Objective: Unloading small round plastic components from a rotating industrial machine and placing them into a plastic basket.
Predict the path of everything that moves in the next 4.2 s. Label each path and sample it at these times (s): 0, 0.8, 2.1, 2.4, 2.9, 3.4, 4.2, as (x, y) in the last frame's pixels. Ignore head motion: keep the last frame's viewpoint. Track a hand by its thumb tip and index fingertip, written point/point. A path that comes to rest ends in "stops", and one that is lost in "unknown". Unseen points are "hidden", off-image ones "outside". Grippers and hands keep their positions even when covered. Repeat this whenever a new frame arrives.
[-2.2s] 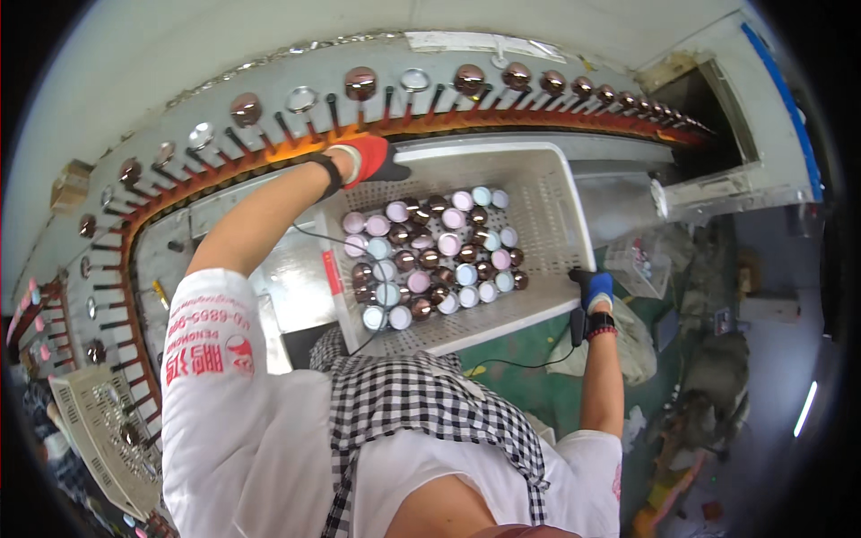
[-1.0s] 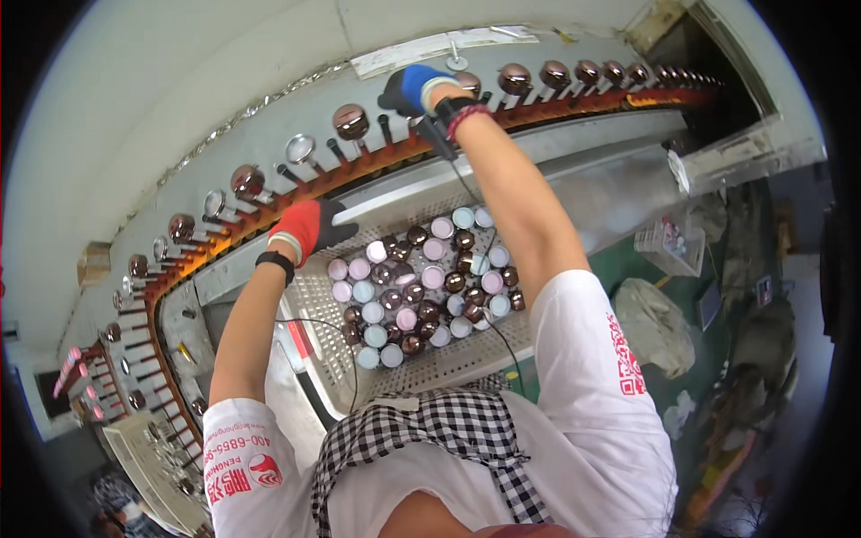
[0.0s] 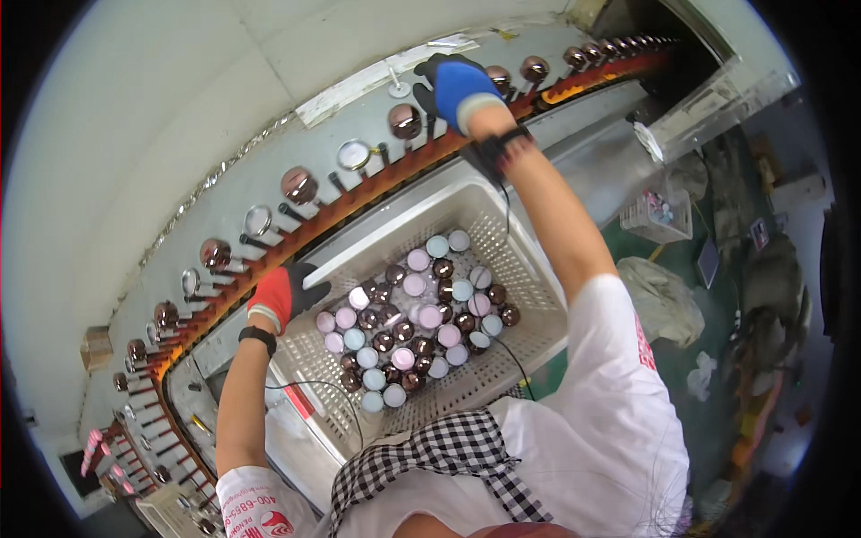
white plastic basket: (414, 312) (426, 310) (408, 316) (407, 301) (419, 273) (417, 298) (408, 314)
left hand: (326, 290)/(314, 276) (327, 287)/(316, 274) (317, 283)/(308, 267) (318, 274)/(310, 260) (331, 240)/(331, 206) (368, 256)/(372, 237) (339, 238)/(338, 218)
right hand: (411, 95)/(414, 84) (438, 85)/(442, 80) (442, 173)/(446, 170) (535, 275)/(535, 254) (567, 374)/(580, 353) (538, 322)/(543, 325) (521, 322)/(536, 316)

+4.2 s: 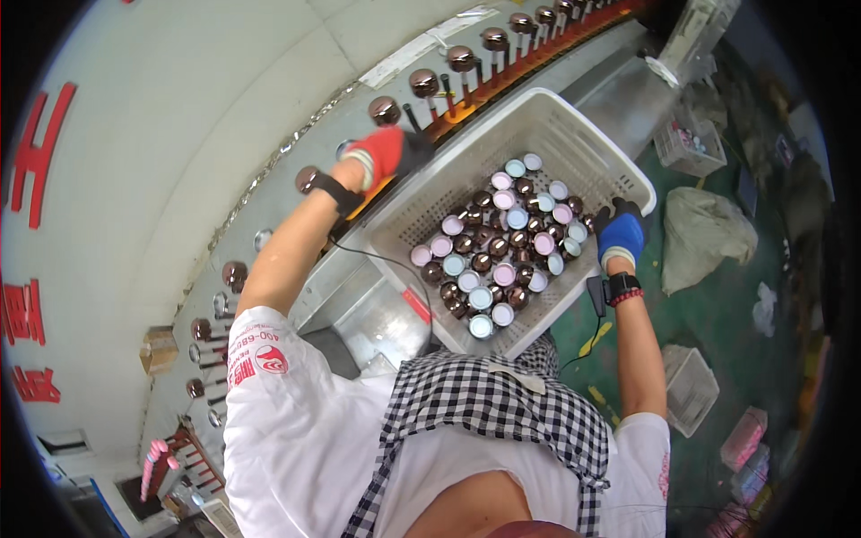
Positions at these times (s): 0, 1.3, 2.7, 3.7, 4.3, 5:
white plastic basket: (500, 229) (500, 220) (504, 215) (512, 222) (511, 227) (510, 245)
left hand: (432, 148)/(421, 141) (385, 93)/(382, 72) (426, 72)/(408, 55) (443, 93)/(443, 83) (384, 235)/(367, 208) (396, 226)/(379, 211)
right hand: (606, 207)/(616, 201) (595, 198)/(604, 193) (594, 198)/(602, 191) (596, 203)/(604, 197) (600, 216)/(608, 205) (381, 123)/(367, 98)

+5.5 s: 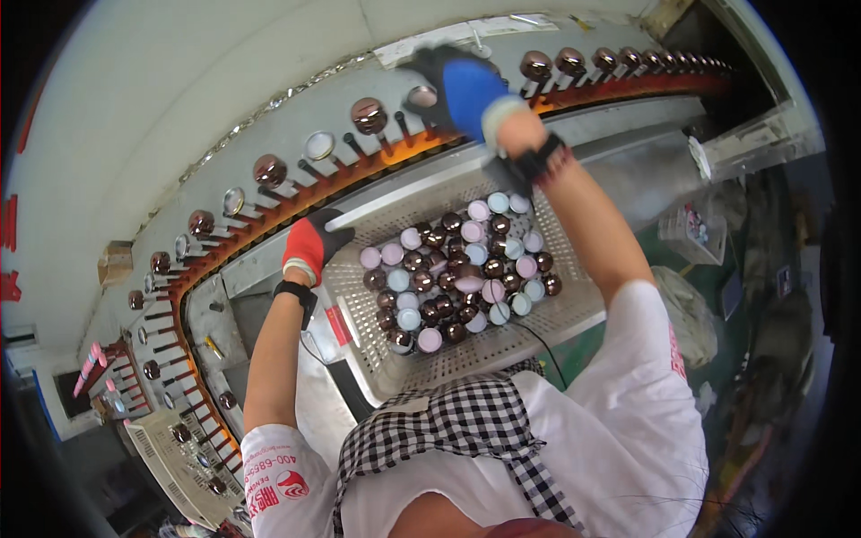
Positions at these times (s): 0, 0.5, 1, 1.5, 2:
shiny bronze round cap: (484, 73) (486, 236) hidden hidden hidden
right hand: (410, 107)/(402, 66) (461, 129)/(466, 108) (491, 150)/(488, 140) (499, 119)/(498, 112) (535, 82)/(540, 82)

